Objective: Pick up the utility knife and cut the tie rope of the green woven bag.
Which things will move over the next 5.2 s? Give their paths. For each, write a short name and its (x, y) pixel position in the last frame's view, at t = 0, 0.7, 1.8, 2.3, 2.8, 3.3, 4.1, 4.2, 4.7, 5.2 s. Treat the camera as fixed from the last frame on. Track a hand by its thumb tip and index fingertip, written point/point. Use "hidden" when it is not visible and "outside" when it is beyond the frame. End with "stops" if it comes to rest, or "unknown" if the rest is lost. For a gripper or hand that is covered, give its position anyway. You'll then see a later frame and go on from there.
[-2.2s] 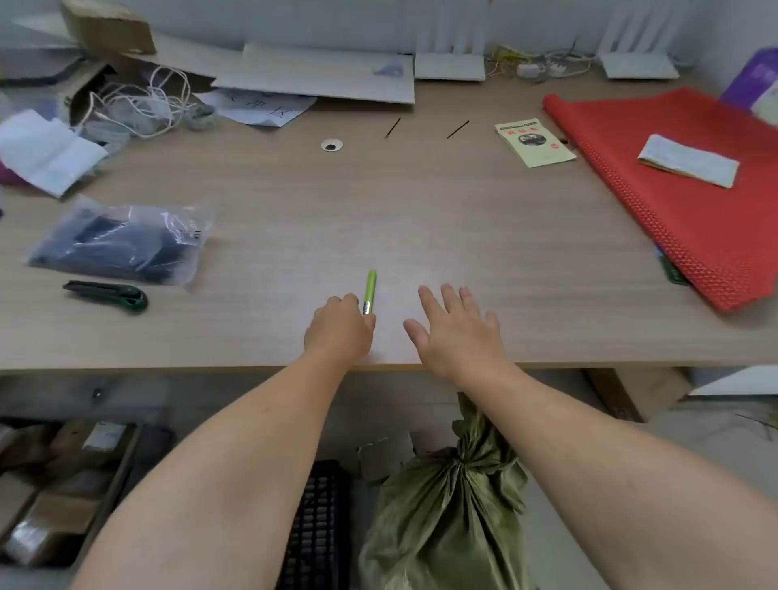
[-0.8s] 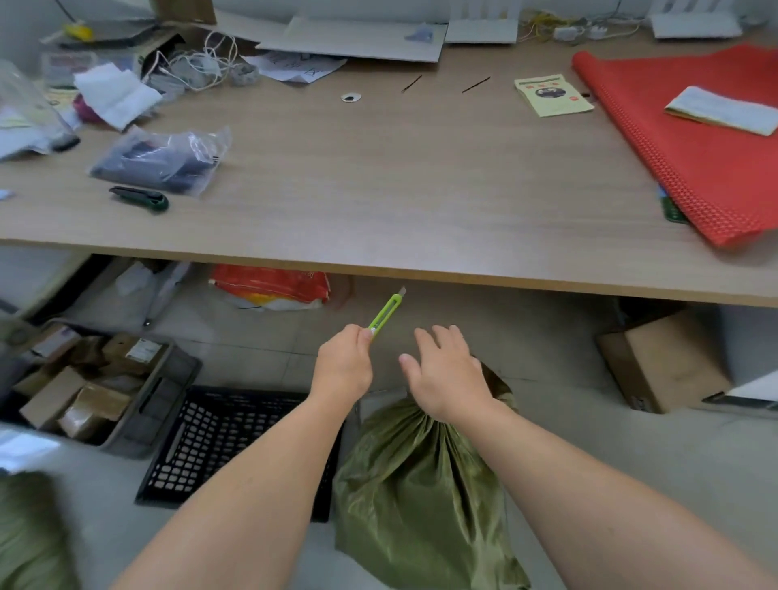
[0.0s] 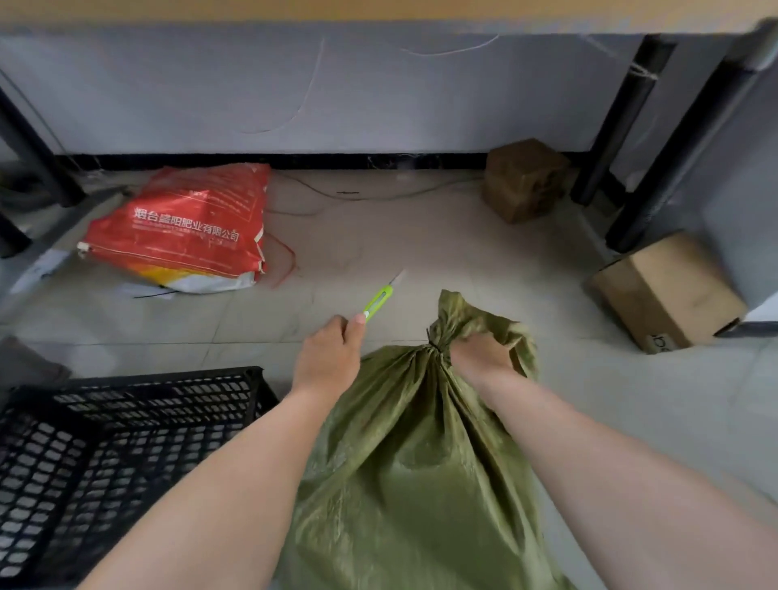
light green utility knife: (378, 300) (400, 343) (425, 381) (426, 377) (428, 372) (430, 386) (435, 392) (436, 390) (452, 387) (456, 377)
green woven bag: (419, 468) (405, 467) (417, 483) (417, 485) (425, 481) (426, 481) (424, 484) stops
black zip tie: (432, 343) (426, 360) (459, 368) (463, 367) (461, 356) (469, 370) (472, 375) (472, 374) (476, 370) (471, 364)
left hand: (356, 311)/(349, 341) (380, 360)/(380, 363) (405, 387)/(404, 393) (404, 384)/(407, 392) (414, 377)/(408, 376) (427, 393)/(424, 390) (429, 399)/(430, 401) (430, 397)/(430, 400) (441, 391)/(427, 408) (445, 381)/(431, 400)
right hand: (465, 347)/(466, 355) (431, 332)/(433, 360) (461, 344)/(459, 346) (465, 343)/(456, 349) (475, 350)/(460, 373) (477, 350)/(459, 371) (464, 366)/(450, 374) (466, 366)/(449, 375) (479, 370)/(456, 384) (479, 376)/(469, 379)

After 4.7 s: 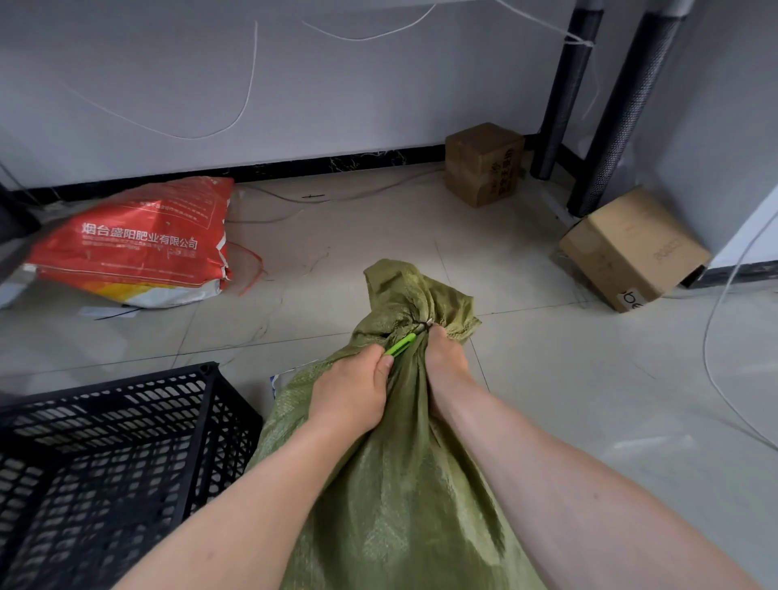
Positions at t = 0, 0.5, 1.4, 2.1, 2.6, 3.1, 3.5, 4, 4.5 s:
light green utility knife: (400, 344) (403, 334) (380, 331) (369, 336) (356, 299) (361, 305) (377, 311) (384, 326) (373, 319)
green woven bag: (399, 462) (397, 468) (386, 456) (384, 459) (389, 460) (397, 451) (409, 448) (431, 452) (424, 444)
black zip tie: (422, 324) (420, 321) (402, 320) (394, 325) (388, 322) (380, 319) hidden hidden hidden
left hand: (388, 349)/(377, 370) (391, 338)/(380, 362) (367, 331)/(353, 351) (354, 338)/(341, 361) (339, 306)/(329, 331) (365, 316)/(361, 331) (395, 328)/(370, 323) (391, 341)/(379, 355) (376, 326)/(376, 336)
right hand: (431, 328)/(411, 348) (433, 335)/(426, 342) (424, 332)/(422, 330) (413, 326)/(409, 332) (447, 330)/(449, 341) (419, 338)/(410, 348) (448, 327)/(443, 339) (539, 316)/(536, 312) (507, 226)/(498, 236)

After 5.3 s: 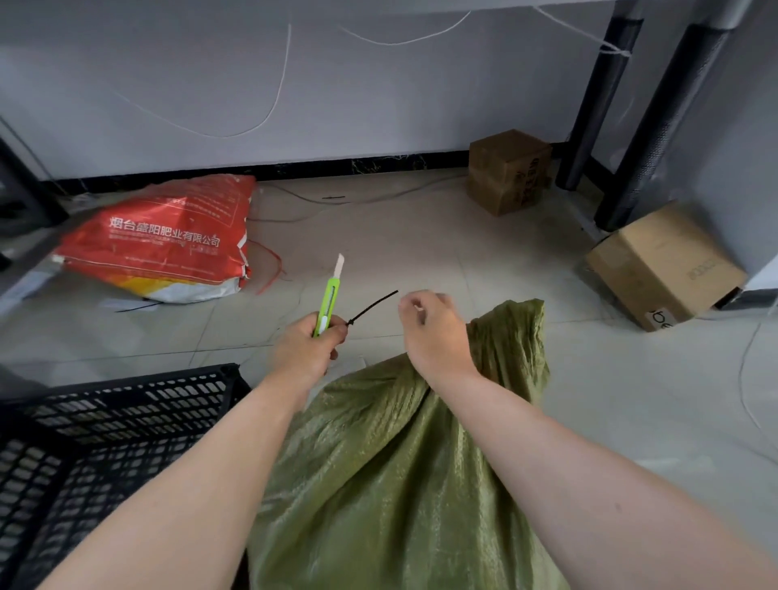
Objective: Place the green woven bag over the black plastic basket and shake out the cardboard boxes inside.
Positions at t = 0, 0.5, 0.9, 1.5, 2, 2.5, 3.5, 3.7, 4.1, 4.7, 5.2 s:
light green utility knife: (327, 304) (303, 363) (306, 349) (295, 340) (311, 300) (313, 259) (261, 499) (273, 519) (330, 520) (316, 558) (309, 562)
green woven bag: (401, 474) (387, 457) (385, 442) (383, 455) (378, 451) (381, 439) (423, 531) (426, 521) (450, 498) (461, 480) (459, 483)
black zip tie: (370, 308) (320, 379) (329, 382) (342, 387) stops
left hand: (342, 329)/(346, 330) (291, 382)/(288, 388) (294, 368)/(293, 377) (290, 351)/(291, 366) (300, 327)/(315, 335) (303, 288)/(311, 272) (246, 521)/(239, 518) (257, 545)/(251, 543) (319, 543)/(323, 536) (312, 556)/(304, 560) (307, 551)/(298, 546)
right hand: (406, 299)/(398, 300) (368, 360)/(368, 357) (363, 355)/(363, 357) (363, 359)/(366, 356) (362, 352)/(362, 342) (354, 339)/(358, 327) (428, 410)/(377, 364) (437, 400)/(393, 359) (426, 369)/(403, 360) (427, 377)/(410, 363) (418, 384)/(403, 370)

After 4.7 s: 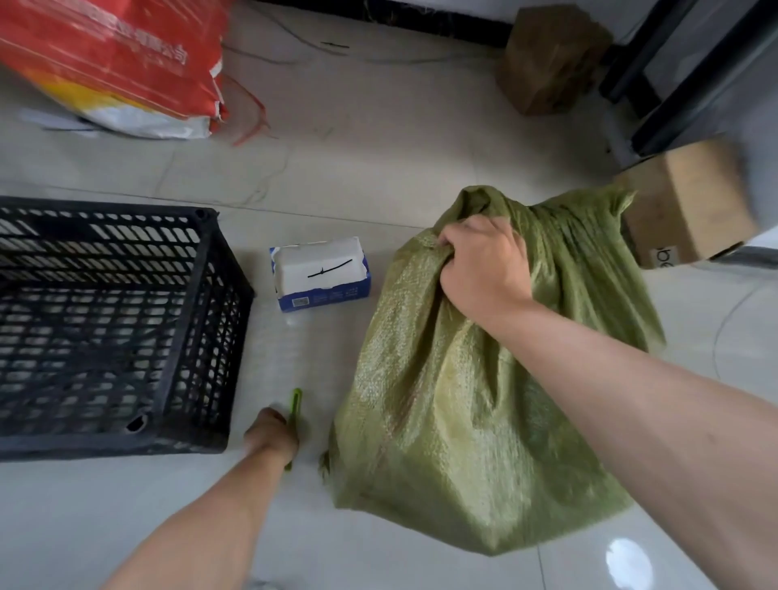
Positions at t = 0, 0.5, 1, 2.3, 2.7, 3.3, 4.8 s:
green woven bag: (486, 371) (484, 373) (499, 381) (557, 349) outside hidden outside
left hand: (289, 423)/(279, 426) (283, 418)/(273, 413) (355, 259)/(362, 270) (443, 321)/(432, 318) (373, 448)/(351, 379) unknown
right hand: (463, 259)/(441, 242) (450, 265)/(431, 249) (448, 258)/(443, 218) (696, 366)/(673, 361) outside unknown

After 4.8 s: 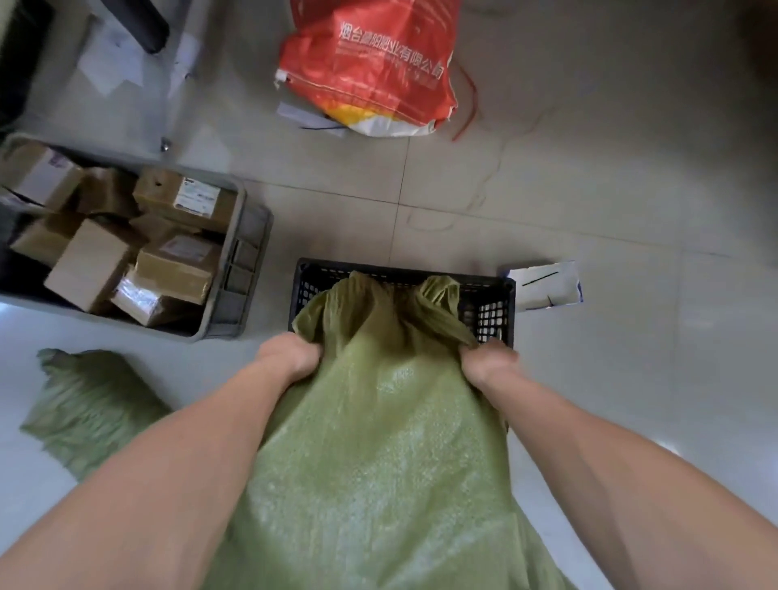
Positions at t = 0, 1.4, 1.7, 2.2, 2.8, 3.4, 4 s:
green woven bag: (389, 450) (407, 414) (417, 399) (402, 406) (389, 423) (399, 490) (422, 492)
left hand: (324, 341)/(301, 347) (309, 252)/(297, 266) (311, 278)/(287, 264) (299, 361)/(255, 351) (228, 460)/(229, 441) (140, 428)/(93, 492) (143, 405)/(117, 452)
right hand: (465, 346)/(484, 354) (501, 329)/(495, 359) (536, 329)/(527, 343) (526, 371)/(536, 380) (558, 439)/(544, 436) (677, 426)/(676, 460) (755, 396)/(720, 437)

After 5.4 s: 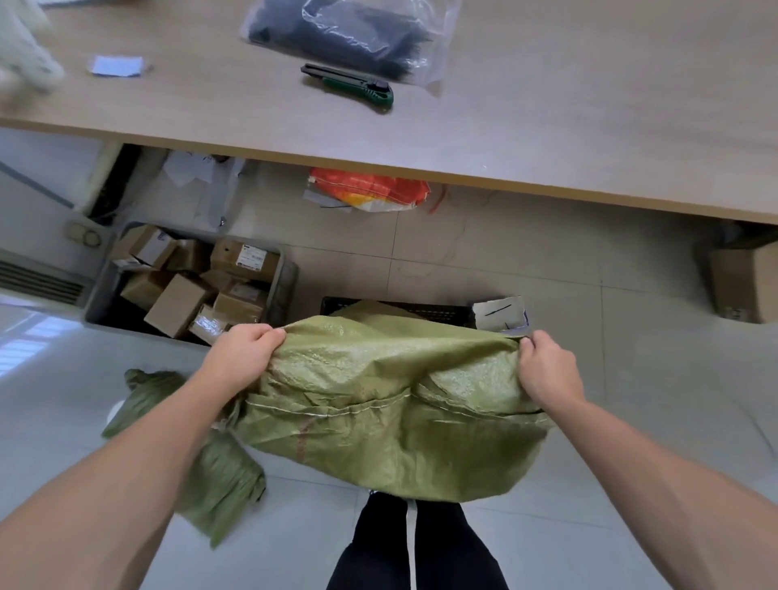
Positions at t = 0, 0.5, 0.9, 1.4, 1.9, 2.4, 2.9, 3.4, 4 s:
green woven bag: (395, 395) (398, 383) (402, 372) (409, 365) (411, 366) (414, 363) (403, 392) (410, 381) (409, 340)
left hand: (280, 329)/(281, 354) (285, 318)/(276, 342) (285, 315)/(267, 317) (273, 317)/(280, 312) (260, 284)/(276, 282) (255, 293)/(275, 294) (264, 348)/(271, 363) (267, 320)/(268, 342) (244, 259)/(249, 280)
right hand: (533, 339)/(533, 360) (526, 318)/(527, 327) (507, 335)/(525, 337) (529, 310)/(535, 325) (548, 303)/(550, 321) (555, 305)/(555, 322) (536, 331)/(533, 342) (559, 317)/(551, 327) (564, 280)/(561, 281)

